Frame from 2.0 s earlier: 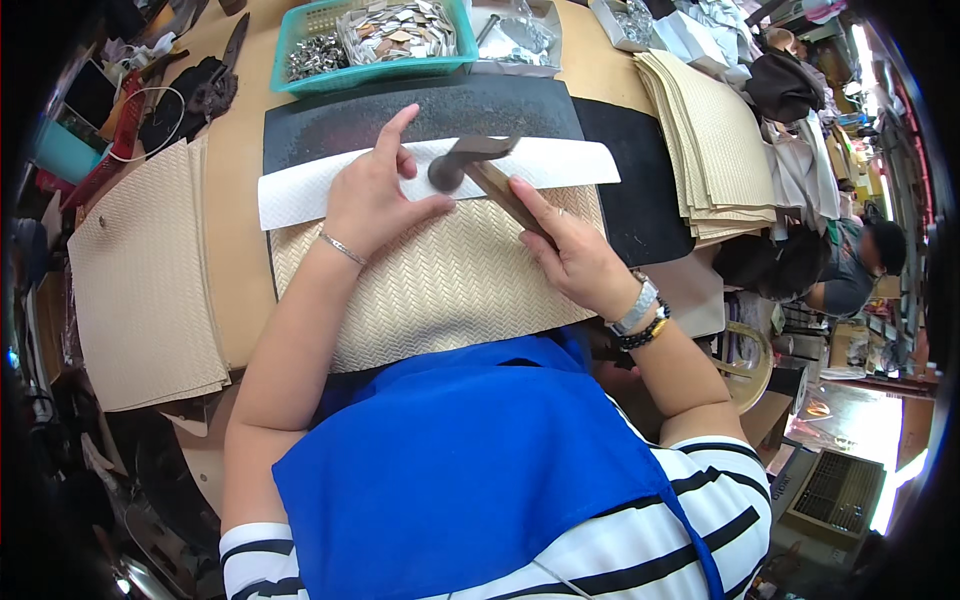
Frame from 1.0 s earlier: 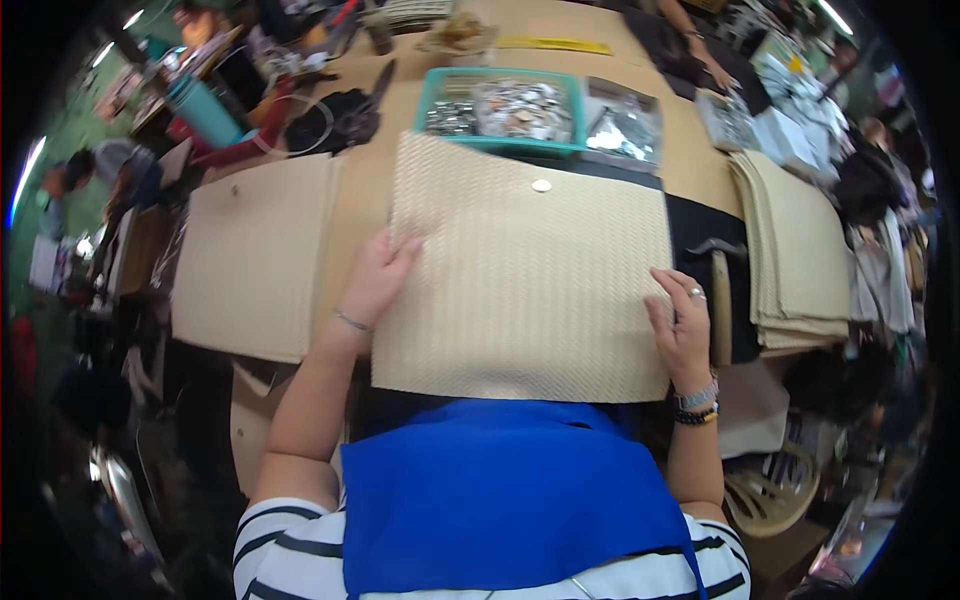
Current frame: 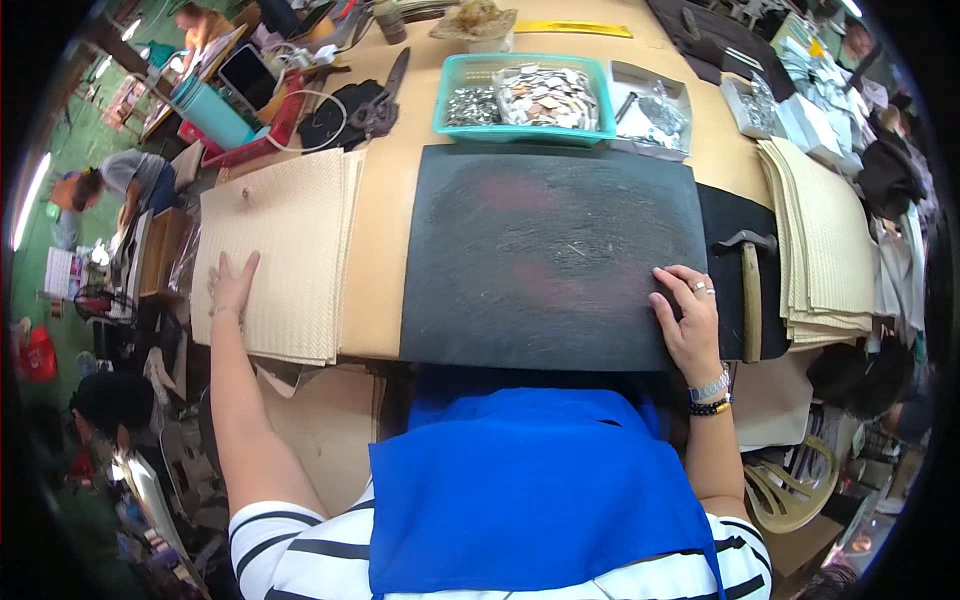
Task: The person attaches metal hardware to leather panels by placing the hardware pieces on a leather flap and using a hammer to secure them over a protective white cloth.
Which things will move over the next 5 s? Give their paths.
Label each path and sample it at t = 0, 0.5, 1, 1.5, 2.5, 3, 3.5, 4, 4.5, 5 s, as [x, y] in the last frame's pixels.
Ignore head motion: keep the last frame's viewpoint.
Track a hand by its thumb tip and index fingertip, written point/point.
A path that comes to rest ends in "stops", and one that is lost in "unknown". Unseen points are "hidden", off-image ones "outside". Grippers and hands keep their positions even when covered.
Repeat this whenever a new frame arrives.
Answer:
cream woven leather panel: [825, 228] [831, 238] [745, 252] [593, 282] [585, 285] stops
small metal snap fastener: hidden hidden hidden hidden hidden [463, 92] [587, 242] [578, 250] [593, 169] [583, 175]
right hand: [656, 296]/[661, 271] [793, 249]/[826, 243] [651, 310]/[648, 272] [651, 295]/[665, 261] [631, 285]/[651, 242] [627, 283]/[646, 241] [592, 258]/[595, 228] [589, 273]/[589, 253] [593, 175]/[593, 162] [589, 186]/[591, 173]

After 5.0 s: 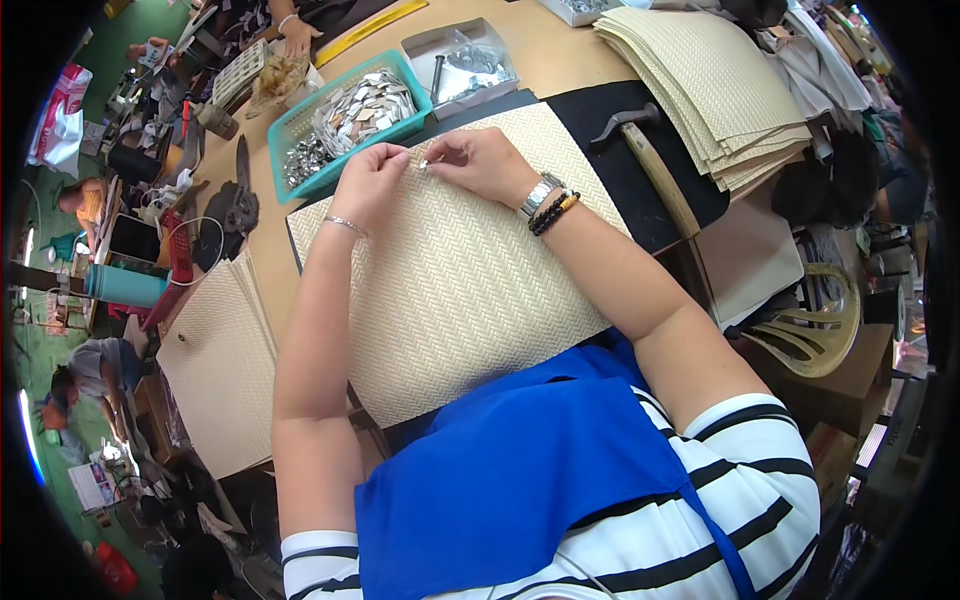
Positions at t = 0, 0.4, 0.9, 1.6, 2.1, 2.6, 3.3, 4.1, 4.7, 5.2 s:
cream woven leather panel: [458, 267] [458, 269] [462, 270] [481, 300] [469, 300] [466, 292] [458, 303] [476, 316] stops
left hand: [406, 154]/[408, 158] [405, 154]/[408, 157] [409, 157]/[409, 158] [431, 270]/[434, 262] [457, 256]/[453, 249] [464, 251]/[459, 248] [473, 261]/[456, 241] [452, 248]/[448, 233] stops
right hand: [433, 170]/[430, 157] [431, 173]/[429, 163] [425, 181]/[424, 170] [464, 256]/[468, 245] [481, 261]/[477, 239] [437, 71]/[438, 66] [360, 136]/[357, 124] [470, 234]/[463, 227] [467, 241]/[465, 233] [467, 242]/[471, 232]

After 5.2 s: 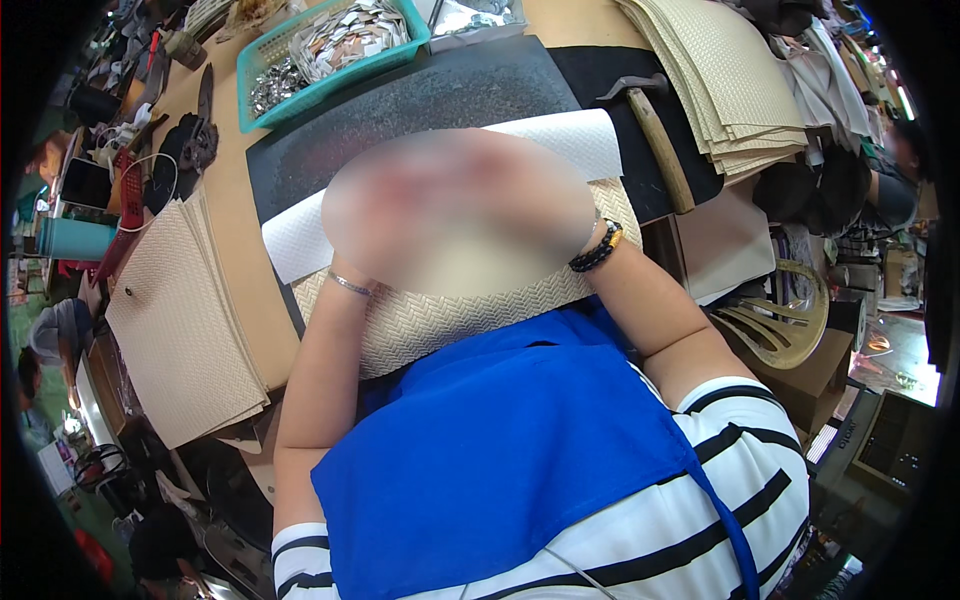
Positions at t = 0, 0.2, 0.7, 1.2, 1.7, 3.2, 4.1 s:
cream woven leather panel: [462, 270] [461, 272] [459, 270] [459, 273] [455, 264] [450, 265] [459, 251]
left hand: [430, 192]/[424, 167] [426, 188]/[421, 165] [430, 192]/[417, 172] [429, 189]/[416, 166] [436, 193]/[431, 186] [448, 205]/[429, 169] [443, 197]/[445, 183]
right hand: [451, 184]/[457, 174] [451, 183]/[456, 172] [451, 189]/[456, 177] [446, 190]/[449, 174] [450, 182]/[455, 173] [444, 190]/[441, 181] [666, 147]/[674, 138]

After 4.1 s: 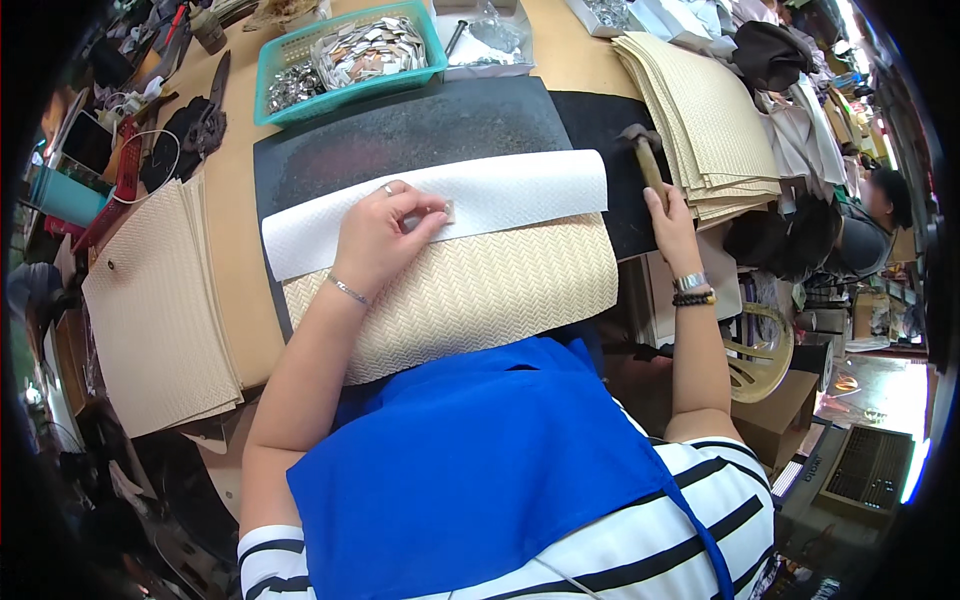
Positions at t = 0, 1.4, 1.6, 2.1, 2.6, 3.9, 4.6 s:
wooden-handled hammer: [651, 171] [527, 217] [529, 217] [529, 215] [530, 215] [519, 206] [476, 212]
small metal washer: hidden [427, 198] [437, 207] [438, 208] stops
left hand: [438, 217]/[441, 205] [434, 209]/[423, 197] [433, 217]/[428, 201] [437, 220]/[432, 206] [437, 217]/[435, 208] [430, 220]/[424, 216] [446, 236]/[408, 148]
right hand: [645, 190]/[654, 182] [542, 265]/[540, 237] [542, 264]/[540, 236] [542, 262]/[539, 235] [541, 263]/[539, 236] [530, 267]/[534, 204] [513, 260]/[495, 194]

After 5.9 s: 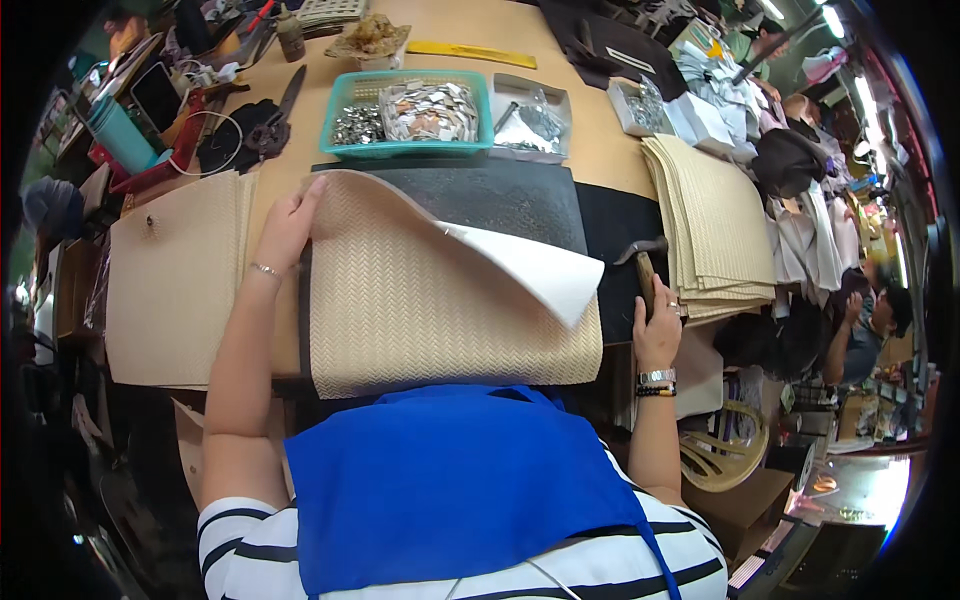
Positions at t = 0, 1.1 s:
cream woven leather panel: [450, 292] [189, 290]
left hand: [329, 194]/[327, 200] [172, 291]/[129, 299]

